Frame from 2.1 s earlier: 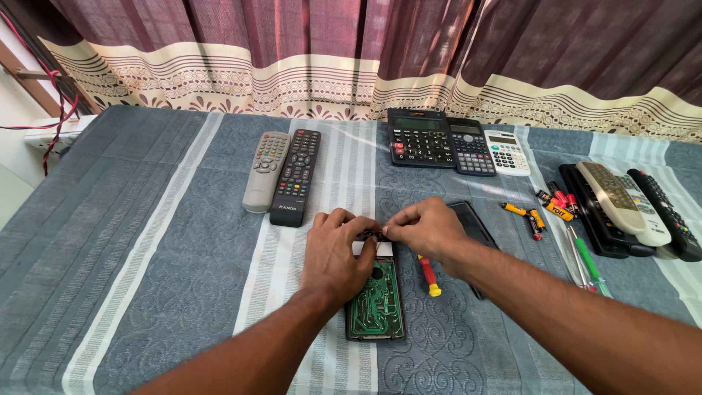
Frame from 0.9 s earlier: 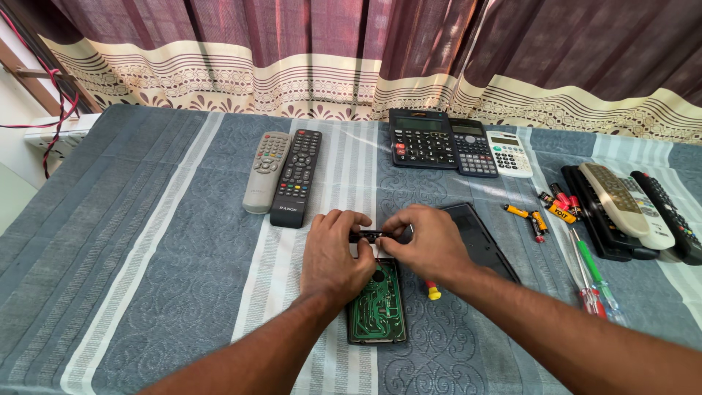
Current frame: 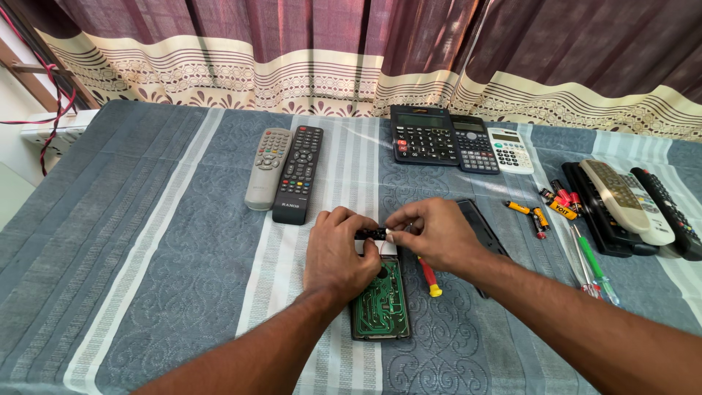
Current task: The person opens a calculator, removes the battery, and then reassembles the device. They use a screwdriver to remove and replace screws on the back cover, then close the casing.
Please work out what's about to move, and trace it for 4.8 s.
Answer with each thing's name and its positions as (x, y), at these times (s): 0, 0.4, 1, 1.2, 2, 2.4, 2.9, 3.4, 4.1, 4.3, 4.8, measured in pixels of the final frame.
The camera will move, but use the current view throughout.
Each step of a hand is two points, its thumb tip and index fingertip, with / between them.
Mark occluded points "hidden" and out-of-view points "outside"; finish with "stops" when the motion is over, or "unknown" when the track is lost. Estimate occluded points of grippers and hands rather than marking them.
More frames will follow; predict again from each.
dark scientific calculator with green circuit board: (380, 286) (378, 288) (378, 286) (379, 286) (377, 284) (379, 283) (383, 288) (386, 262) (425, 168) (434, 152) (441, 150)
silver button cell battery: (388, 233) (385, 234) (384, 232) (386, 232) (384, 232) (386, 234) (386, 234) (394, 207) (454, 82) (468, 62) hidden
left hand: (366, 243)/(372, 230) (366, 242)/(373, 230) (366, 243)/(370, 229) (366, 243)/(366, 223) (368, 242)/(363, 217) (367, 237)/(364, 212) (344, 236)/(337, 228) (354, 215)/(347, 201) (407, 74)/(417, 90) (416, 55)/(424, 70) (433, 46)/(435, 60)
right hand: (392, 238)/(389, 225) (388, 239)/(385, 230) (389, 231)/(387, 225) (389, 235)/(394, 233) (387, 236)/(395, 233) (398, 225)/(400, 229) (407, 243)/(404, 243) (410, 210)/(404, 216) (484, 84)/(458, 98) (503, 63)/(472, 74) (492, 45)/(464, 68)

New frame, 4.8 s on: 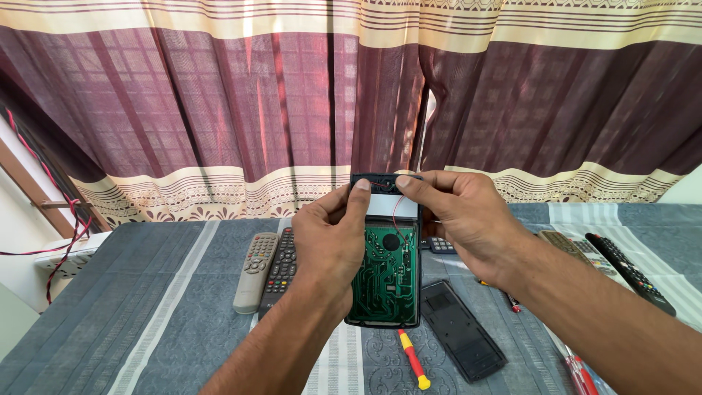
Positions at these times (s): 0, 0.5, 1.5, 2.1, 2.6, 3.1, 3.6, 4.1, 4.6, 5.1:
dark scientific calculator with green circuit board: (386, 252) (385, 255) (385, 256) (383, 253) (392, 249) (396, 250) (395, 242) (417, 231) (421, 240) (412, 239)
silver button cell battery: hidden hidden hidden (391, 183) (404, 182) (405, 190) hidden hidden hidden hidden
left hand: (366, 183)/(374, 187) (362, 187)/(369, 190) (364, 190)/(371, 191) (352, 186)/(362, 192) (352, 222)/(371, 225) (365, 223)/(376, 219) (377, 213)/(377, 207) (371, 213)/(370, 213) (390, 223)/(395, 220) (383, 218)/(384, 215)
right hand: (404, 180)/(393, 192) (405, 184)/(393, 190) (406, 192)/(395, 202) (409, 197)/(396, 213) (422, 210)/(407, 216) (417, 215)/(421, 222) (398, 226)/(390, 226) (444, 221)/(395, 231) (451, 226)/(408, 232) (430, 255)/(404, 234)

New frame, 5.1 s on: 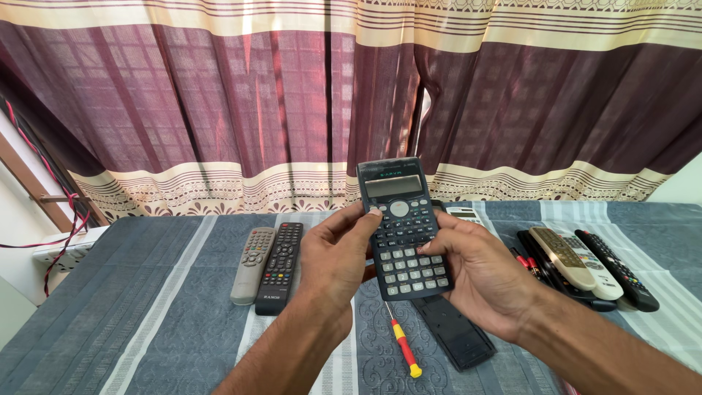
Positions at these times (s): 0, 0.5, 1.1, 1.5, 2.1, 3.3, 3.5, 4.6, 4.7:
dark scientific calculator with green circuit board: (406, 230) (406, 227) (405, 227) (405, 227) (405, 228) (384, 281) stops
left hand: (378, 210)/(380, 208) (378, 213)/(382, 202) (377, 207)/(382, 200) (377, 213)/(383, 202) (381, 209)/(380, 203) (353, 224)/(397, 243) (351, 229)/(393, 246) (353, 233)/(372, 242) (352, 234)/(370, 243)
right hand: (423, 246)/(398, 226) (416, 246)/(396, 222) (422, 232)/(393, 217) (433, 205)/(406, 221) (430, 203)/(410, 220) (377, 263)/(383, 240) (381, 257)/(384, 242) (403, 227)/(397, 231) (403, 227)/(397, 232)

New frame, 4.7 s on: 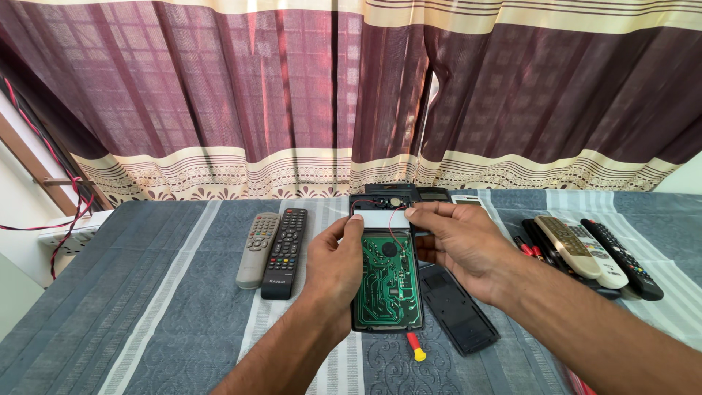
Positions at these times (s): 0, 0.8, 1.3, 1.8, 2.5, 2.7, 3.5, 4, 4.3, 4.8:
dark scientific calculator with green circuit board: (387, 263) (379, 307) (368, 342) (367, 343) (367, 345) (367, 346) (386, 344) stops
silver button cell battery: (395, 202) (383, 250) (373, 288) stops
left hand: (357, 218)/(375, 227) (353, 269)/(351, 266) (345, 310)/(336, 304) (338, 310)/(335, 303) (338, 313)/(335, 305) (338, 311)/(334, 306) (340, 243)/(356, 252) (381, 246)/(394, 262) (412, 260)/(414, 281) (416, 271)/(437, 304)
right hand: (408, 211)/(402, 216) (397, 264)/(397, 266) (386, 301)/(389, 301) (384, 305)/(387, 300) (382, 309)/(385, 303) (383, 307)/(386, 301) (425, 241)/(410, 256) (467, 242)/(446, 261) (490, 248)/(468, 269) (491, 256)/(471, 279)

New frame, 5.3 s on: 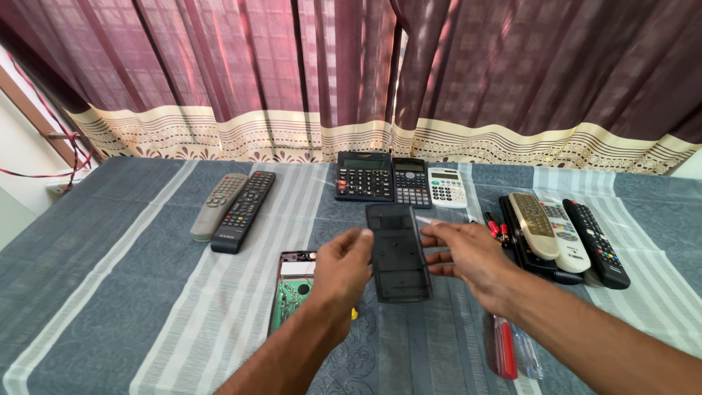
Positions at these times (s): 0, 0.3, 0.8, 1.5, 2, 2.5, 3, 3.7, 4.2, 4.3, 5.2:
dark scientific calculator with green circuit board: (293, 293) (293, 293) (293, 293) (293, 293) (293, 293) (293, 293) (293, 293) (293, 293) (284, 305) stops
black calculator back cover: (397, 252) (382, 235) (355, 227) (319, 213) (314, 208) (315, 204) (301, 236) (299, 296) stops
left hand: (366, 232)/(364, 233) (353, 236)/(348, 212) (331, 219)/(333, 207) (333, 226)/(334, 201) (295, 204)/(327, 187) (292, 201)/(321, 204) (282, 231)/(291, 229) (280, 290)/(278, 287) (283, 297)/(279, 294) stops
right hand: (433, 224)/(418, 238) (408, 222)/(405, 210) (381, 211)/(382, 199) (328, 198)/(336, 182) (349, 200)/(343, 220) (352, 201)/(346, 208) (333, 220)/(335, 222) (329, 281)/(338, 280) (325, 287)/(334, 285) stops

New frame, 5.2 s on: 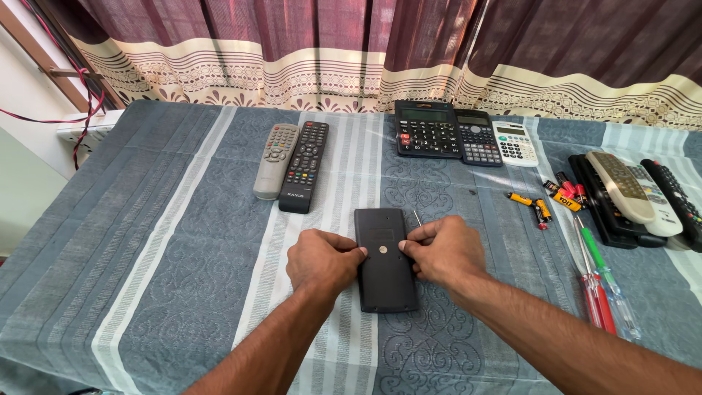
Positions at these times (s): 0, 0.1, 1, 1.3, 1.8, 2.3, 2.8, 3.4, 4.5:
dark scientific calculator with green circuit board: (385, 262) (386, 264) (445, 252) (467, 252) (502, 268) (499, 267) (490, 257) (457, 235) (437, 221)
black calculator back cover: (385, 259) (385, 261) (438, 249) (454, 249) (484, 266) (482, 265) (472, 256) (442, 231) (422, 217)
left hand: (364, 254)/(354, 251) (364, 254)/(352, 251) (397, 215)/(383, 228) (412, 211)/(413, 221) (446, 218)/(444, 228) (446, 215)/(446, 231) (438, 207)/(438, 221) (395, 199)/(399, 212) (382, 188)/(390, 203)
right hand: (404, 246)/(408, 244) (405, 248)/(410, 250) (439, 221)/(434, 217) (454, 220)/(444, 216) (462, 201)/(453, 212) (453, 198)/(445, 213) (451, 193)/(440, 208) (459, 208)/(449, 219) (482, 194)/(469, 210)

